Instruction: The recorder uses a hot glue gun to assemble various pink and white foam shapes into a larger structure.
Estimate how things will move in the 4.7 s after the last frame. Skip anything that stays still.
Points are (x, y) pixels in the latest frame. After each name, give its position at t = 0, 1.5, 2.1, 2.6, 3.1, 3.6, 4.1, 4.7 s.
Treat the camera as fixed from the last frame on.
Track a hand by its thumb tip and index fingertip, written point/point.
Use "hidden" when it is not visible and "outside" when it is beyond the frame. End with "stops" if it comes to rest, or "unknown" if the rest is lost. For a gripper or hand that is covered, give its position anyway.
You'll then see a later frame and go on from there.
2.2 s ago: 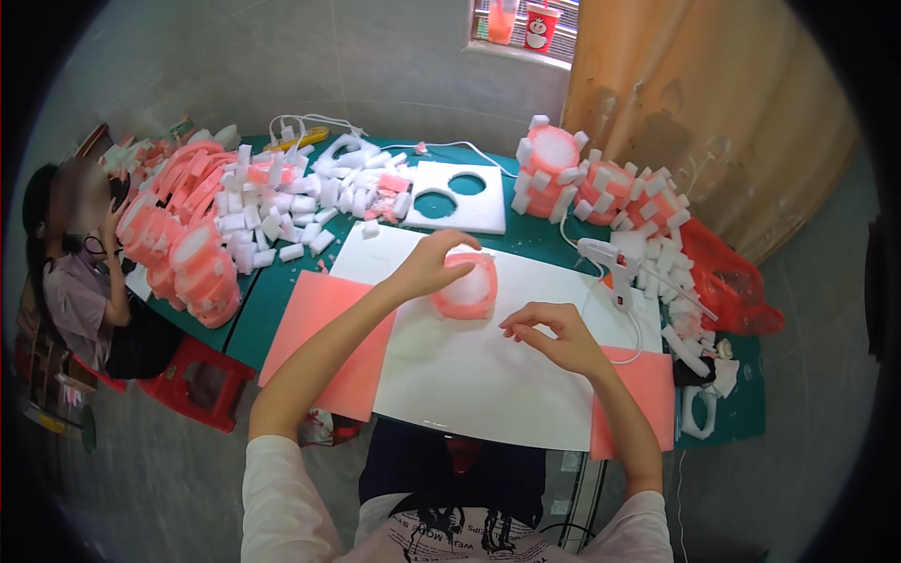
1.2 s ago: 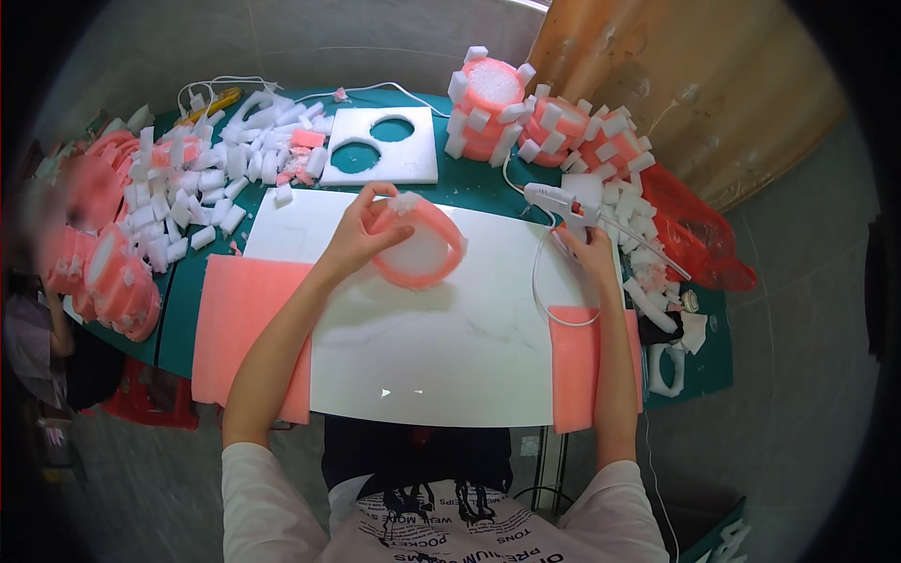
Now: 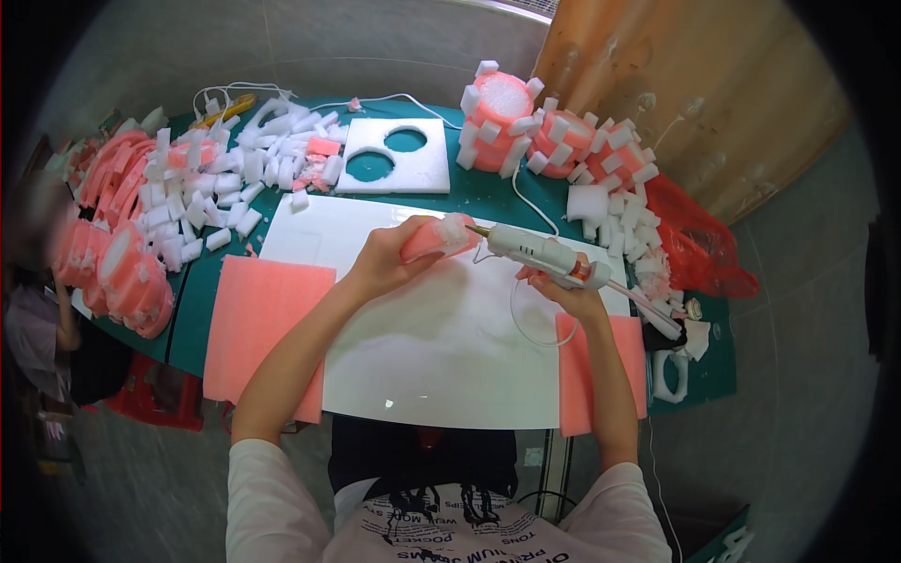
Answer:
pink foam ring with white base: (439, 238) (436, 238) (428, 228) (425, 228) (427, 229) (419, 226) (435, 262) (444, 265)
white hot glue gun: (546, 258) (540, 258) (541, 256) (574, 218) (561, 213) stops
left hand: (438, 259)/(437, 222) (434, 260)/(431, 223) (427, 245)/(418, 210) (423, 238)/(410, 207) (425, 239)/(414, 208) (425, 235)/(410, 203) (440, 261)/(439, 229) (333, 182)/(322, 165)
right hand: (525, 285)/(522, 271) (524, 286)/(526, 270) (528, 280)/(526, 270) (564, 245)/(564, 235) (554, 239)/(568, 231) (568, 258)/(598, 251) (482, 286)/(480, 262) (477, 295)/(474, 273)

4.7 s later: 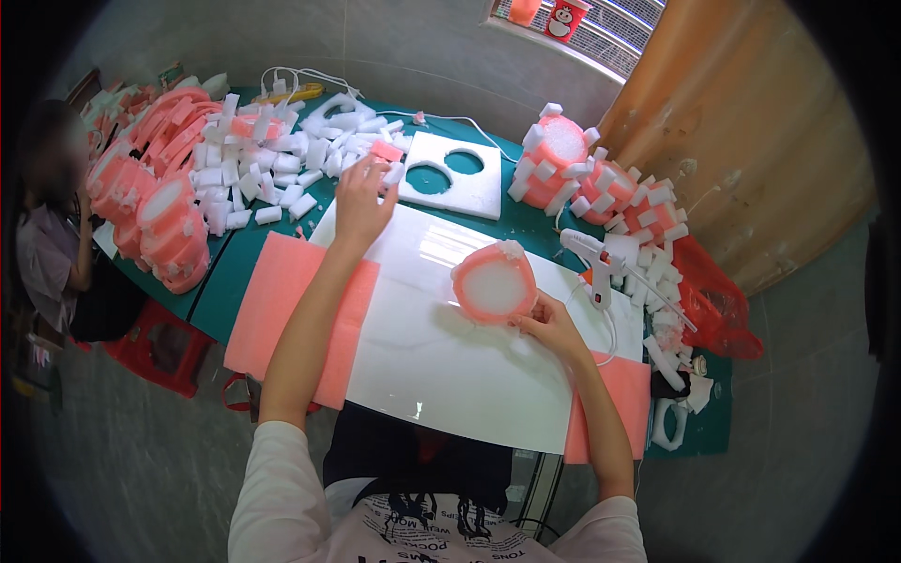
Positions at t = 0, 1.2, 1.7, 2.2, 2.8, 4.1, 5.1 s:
pink foam ring with white base: (494, 284) (485, 283) (487, 286) (481, 287) (474, 305) (471, 321) (471, 325)
small white foam block: hidden (462, 205) (494, 244) (485, 248) (471, 247) (474, 264) (477, 267)
left hand: (394, 186)/(386, 168) (454, 220)/(462, 190) (463, 267)/(501, 251) (475, 271)/(500, 243) (478, 270)/(487, 222) (480, 292)/(493, 251) (485, 297)/(494, 258)
right hand: (509, 319)/(509, 299) (501, 318)/(507, 305) (493, 322)/(506, 310) (489, 325)/(496, 309) (496, 317)/(499, 329) (408, 487)/(410, 480) (425, 475)/(423, 469)

